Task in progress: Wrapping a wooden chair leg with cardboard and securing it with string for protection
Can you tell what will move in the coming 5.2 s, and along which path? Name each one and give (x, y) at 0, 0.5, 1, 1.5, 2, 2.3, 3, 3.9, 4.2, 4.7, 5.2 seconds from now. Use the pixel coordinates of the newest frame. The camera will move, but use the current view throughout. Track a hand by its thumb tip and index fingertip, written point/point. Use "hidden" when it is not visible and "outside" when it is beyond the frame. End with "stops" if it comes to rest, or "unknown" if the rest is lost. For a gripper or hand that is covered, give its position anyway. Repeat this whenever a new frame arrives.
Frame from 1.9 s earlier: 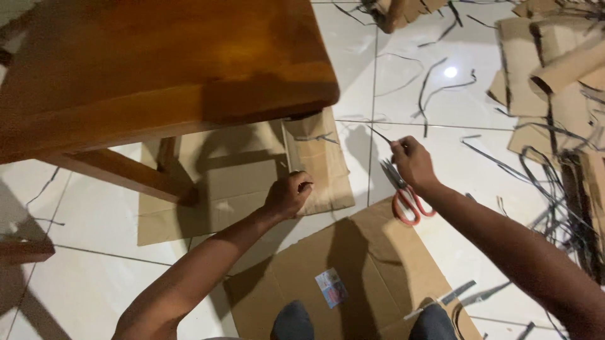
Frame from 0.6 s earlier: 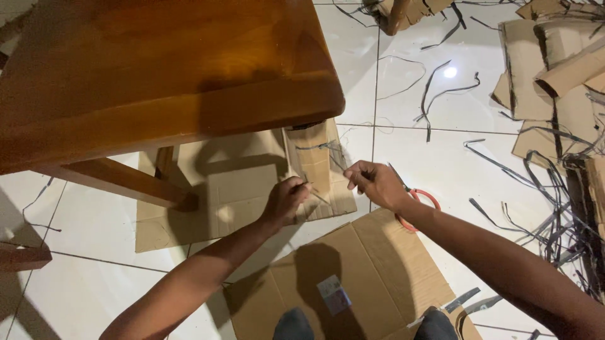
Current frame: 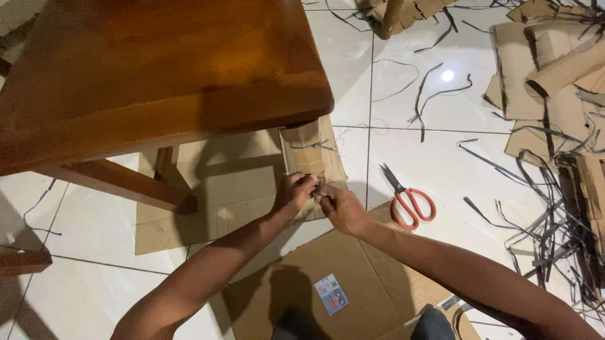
short black plastic string: (319, 187) (320, 186) (316, 181) (312, 184) (320, 184) (318, 184) (321, 177) (323, 174) (319, 177) (320, 179) (324, 178)
left hand: (316, 177)/(313, 184) (324, 181)/(319, 190) (330, 186)/(328, 194) (317, 188)/(314, 185) (320, 183)/(320, 185) (321, 187)/(314, 186) (323, 184)/(323, 188) (315, 184)/(318, 181) (313, 186)/(317, 182) (315, 190)/(312, 174) (323, 188)/(316, 186)
right hand: (319, 198)/(318, 201) (326, 204)/(330, 208) (315, 182)/(315, 181) (316, 182)/(316, 187) (332, 194)/(331, 193) (334, 196)/(328, 189) (330, 180)/(327, 179) (325, 178)/(327, 174) (327, 184)/(327, 184) (329, 185)/(331, 190) (328, 179)/(329, 173)

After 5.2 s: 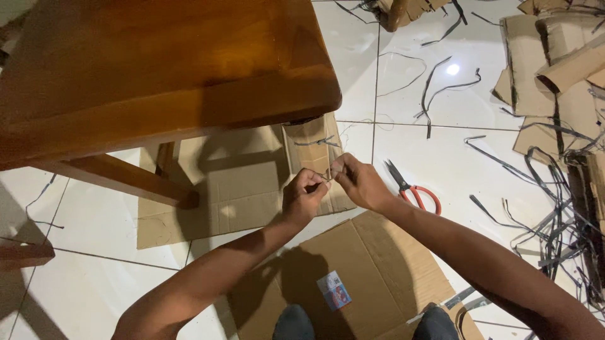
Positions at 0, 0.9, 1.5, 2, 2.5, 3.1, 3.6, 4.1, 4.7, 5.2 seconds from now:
short black plastic string: (329, 175) (328, 166) (332, 163) (328, 172) (331, 176) (331, 166) (340, 172) (326, 168) (331, 160) (340, 162)
left hand: (328, 184)/(320, 183) (314, 179)/(315, 177) (318, 184)/(327, 182) (319, 185)/(325, 188) (319, 184)/(322, 187) (314, 191)/(313, 182) (317, 200)/(317, 181) (322, 185)/(319, 189) (324, 187)/(323, 185) (334, 184)/(336, 180)
right hand: (333, 176)/(334, 170) (358, 140)/(357, 154) (346, 136)/(338, 140) (319, 127)/(317, 131) (316, 131)/(314, 137) (343, 143)/(335, 150) (351, 151)/(344, 159) (317, 126)/(315, 133) (344, 154)/(338, 159) (339, 168)/(340, 170)

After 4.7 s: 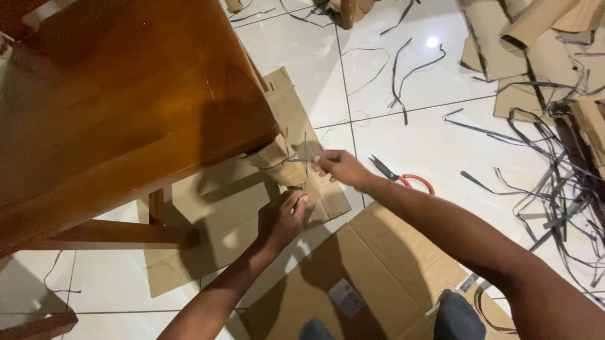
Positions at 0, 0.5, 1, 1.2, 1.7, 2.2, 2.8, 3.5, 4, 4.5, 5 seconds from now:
short black plastic string: (306, 170) (315, 171) (310, 183) (308, 183) (307, 184) (306, 181) stops
left hand: (305, 198)/(304, 196) (312, 193)/(315, 188) (306, 185)/(301, 192) (306, 183)/(301, 193) (303, 185)/(302, 193) (304, 186)/(300, 191) (303, 188)/(301, 190) (301, 199)/(298, 197) (308, 193)/(307, 189) (301, 194)/(303, 199) (298, 197)/(298, 201)
right hand: (318, 161)/(315, 167) (316, 177)/(318, 178) (317, 187)/(322, 189) (315, 190)/(320, 192) (312, 186)/(316, 189) (309, 183)/(311, 186) (311, 183)/(310, 185) (310, 190)/(311, 186) (311, 188)/(309, 186) (315, 179)/(314, 176) (314, 166)/(314, 158)

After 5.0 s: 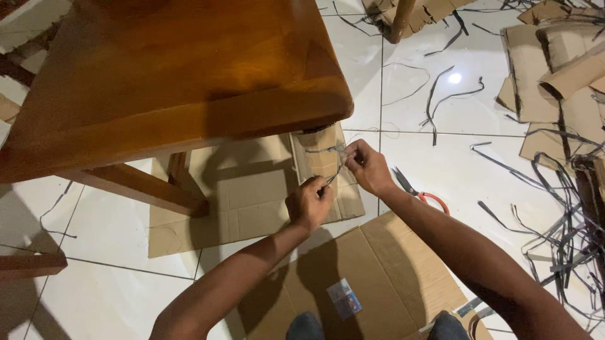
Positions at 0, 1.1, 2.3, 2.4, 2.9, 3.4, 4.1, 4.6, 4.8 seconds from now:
left hand: (326, 188)/(324, 192) (330, 184)/(330, 192) (333, 184)/(319, 174) (333, 183)/(317, 173) (334, 191)/(324, 171) (334, 190)/(328, 171) (356, 229)/(352, 230) (415, 243)/(406, 243) (443, 253)/(431, 252)
right hand: (346, 161)/(347, 154) (338, 155)/(340, 166) (354, 194)/(350, 170) (348, 195)/(347, 169) (323, 191)/(333, 162) (329, 190)/(337, 163) (427, 217)/(427, 216) (550, 277)/(546, 275) (536, 315)/(529, 310)

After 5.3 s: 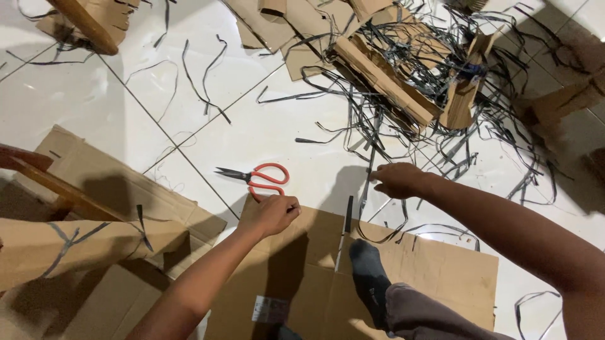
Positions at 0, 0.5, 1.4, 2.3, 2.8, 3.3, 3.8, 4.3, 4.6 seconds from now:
black plastic string: hidden (351, 145) (329, 179) (339, 183) (324, 185) (290, 180) (241, 209) (228, 212) (216, 208)
left hand: (296, 210)/(292, 217) (276, 213)/(275, 215) (299, 219)/(300, 215) (313, 204)/(317, 199) (307, 195)/(311, 196) (287, 210)/(285, 211) (249, 212)/(245, 210) (232, 211)/(230, 209) (222, 213)/(218, 211)
right hand: (377, 189)/(371, 180) (372, 167)/(361, 157) (311, 238)/(303, 237) (375, 156)/(372, 147) (341, 178)/(335, 172) (292, 219)/(291, 220) (276, 238)/(272, 239) (266, 250)/(265, 247) (247, 224)/(252, 221)

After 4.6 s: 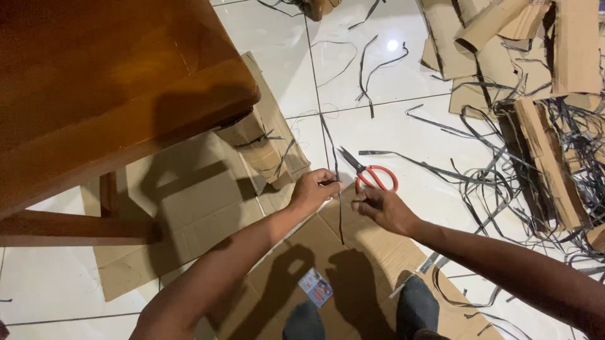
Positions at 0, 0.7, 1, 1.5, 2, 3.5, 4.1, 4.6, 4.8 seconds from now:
black plastic string: (337, 179) (340, 176) (344, 175) (346, 174) (332, 175) (330, 168) (330, 163) (334, 158) (326, 157)
right hand: (353, 207)/(357, 208) (343, 203)/(341, 201) (344, 202)/(345, 202) (342, 204)/(344, 204) (343, 203)/(342, 199) (339, 203)/(342, 208) (338, 207)/(343, 209) (339, 204)/(339, 208) (332, 213)/(334, 214)

